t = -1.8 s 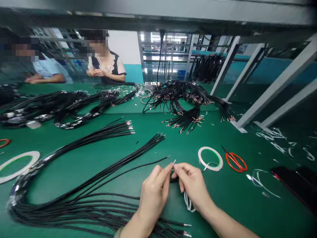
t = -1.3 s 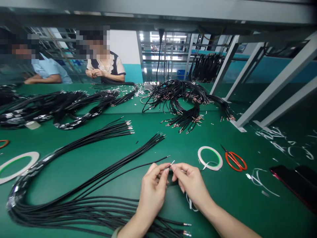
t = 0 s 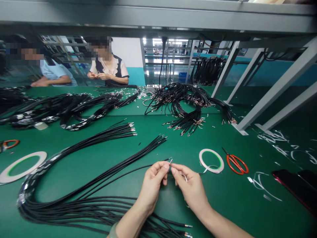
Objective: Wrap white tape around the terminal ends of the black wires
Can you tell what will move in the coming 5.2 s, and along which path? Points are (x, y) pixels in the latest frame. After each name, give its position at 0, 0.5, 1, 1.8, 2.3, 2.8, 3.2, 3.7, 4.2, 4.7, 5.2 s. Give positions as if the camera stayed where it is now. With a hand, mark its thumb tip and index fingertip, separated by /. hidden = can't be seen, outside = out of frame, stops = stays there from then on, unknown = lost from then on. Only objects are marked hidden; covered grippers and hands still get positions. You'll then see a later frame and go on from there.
white tape backing scrap: (188, 206) hidden hidden (187, 199) (187, 201) hidden hidden hidden hidden hidden hidden
left hand: (170, 164)/(171, 167) (171, 168)/(171, 169) (173, 168)/(172, 173) (171, 168)/(172, 181) (172, 167)/(172, 167) (173, 166)/(173, 170) (174, 166)/(172, 171) (172, 171)/(172, 171) (174, 170)/(172, 172) stops
right hand: (173, 169)/(169, 168) (174, 169)/(173, 173) (175, 169)/(172, 172) (174, 169)/(172, 173) (174, 170)/(174, 177) (174, 172)/(173, 178) (174, 173)/(173, 178) (174, 171)/(173, 175) stops

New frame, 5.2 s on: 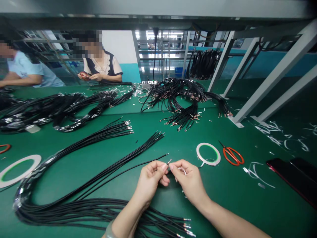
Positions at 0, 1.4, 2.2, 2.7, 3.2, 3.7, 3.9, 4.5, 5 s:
left hand: (170, 165)/(169, 170) (168, 168)/(167, 176) (169, 166)/(168, 171) (169, 165)/(168, 169) (169, 164)/(170, 164) (170, 164)/(169, 166) (169, 163)/(168, 167) (168, 163)/(168, 168) (168, 163)/(169, 164)

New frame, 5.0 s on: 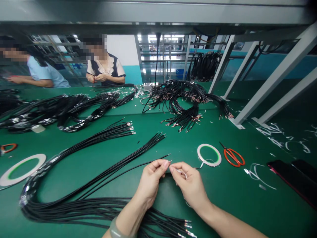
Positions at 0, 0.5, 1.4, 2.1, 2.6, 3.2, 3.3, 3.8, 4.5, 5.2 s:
black wire with metal terminal: (168, 163) (170, 164) (169, 165) (169, 166) (173, 169) (171, 166) (170, 166) (171, 168) (175, 174) hidden
white tape strip: (200, 167) (199, 166) (201, 165) (200, 165) (199, 167) (196, 162) (197, 161) (195, 161) (196, 160) (192, 165)
white tape backing scrap: hidden hidden (187, 196) (187, 196) (184, 200) (186, 188) (186, 187) (181, 183) (185, 183) (183, 191)
left hand: (169, 163)/(170, 164) (169, 167)/(172, 164) (172, 167)/(171, 169) (171, 167)/(171, 174) (173, 170)/(175, 176) (170, 170)/(172, 170) (169, 170)/(172, 170) (172, 170)/(173, 171) (178, 180)/(178, 182) (170, 168)/(170, 163)
right hand: (171, 168)/(169, 171) (173, 166)/(172, 170) (172, 166)/(172, 170) (173, 166)/(172, 171) (173, 163)/(174, 170) (184, 157)/(183, 149) (184, 159)/(179, 156) (174, 165)/(174, 169) (180, 163)/(177, 162) (175, 167)/(171, 153)

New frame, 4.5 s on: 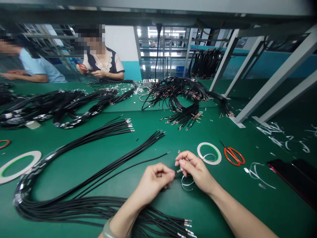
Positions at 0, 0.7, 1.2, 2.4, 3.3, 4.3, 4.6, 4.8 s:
white tape strip: (197, 159) (193, 164) (191, 166) (172, 175) (184, 165) (194, 163) stops
white tape backing scrap: (186, 183) (184, 192) (180, 205) (178, 203) hidden (221, 124) stops
left hand: (177, 179)/(177, 181) (170, 166)/(169, 162) (172, 167)/(172, 168) (173, 170)/(172, 174) (170, 165)/(168, 166) (171, 168)/(169, 167) (170, 167)/(164, 168) (168, 168)/(170, 163)
right hand: (180, 161)/(177, 161) (175, 166)/(171, 152) (175, 169)/(169, 153) (175, 168)/(171, 170) unknown

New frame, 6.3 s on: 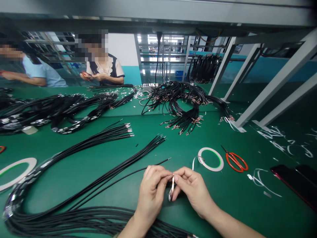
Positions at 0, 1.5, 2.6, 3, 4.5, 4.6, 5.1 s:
black wire with metal terminal: (129, 175) (129, 175) (125, 181) (128, 195) (131, 193) stops
white tape strip: (172, 187) (176, 184) (196, 157) (198, 155) (188, 155) (188, 155) (191, 156)
left hand: (168, 176)/(173, 178) (172, 179)/(175, 179) (160, 168)/(161, 169) (168, 174)/(171, 179) (172, 179)/(177, 175) (171, 178)/(175, 172) (169, 178)/(176, 169)
right hand: (174, 175)/(172, 180) (177, 174)/(173, 170) (179, 167)/(176, 170) (182, 165)/(181, 161) (177, 172)/(179, 173) (177, 172)/(177, 174) (179, 172)/(175, 176)

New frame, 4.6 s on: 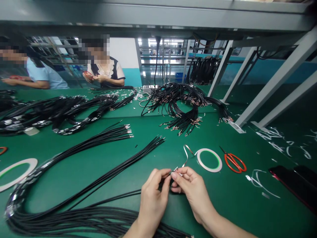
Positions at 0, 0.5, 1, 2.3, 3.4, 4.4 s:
right hand: (175, 172)/(175, 174) (177, 173)/(174, 177) (177, 172)/(174, 179) (174, 174)/(171, 178) (175, 173)/(177, 183) (175, 174)/(177, 184)

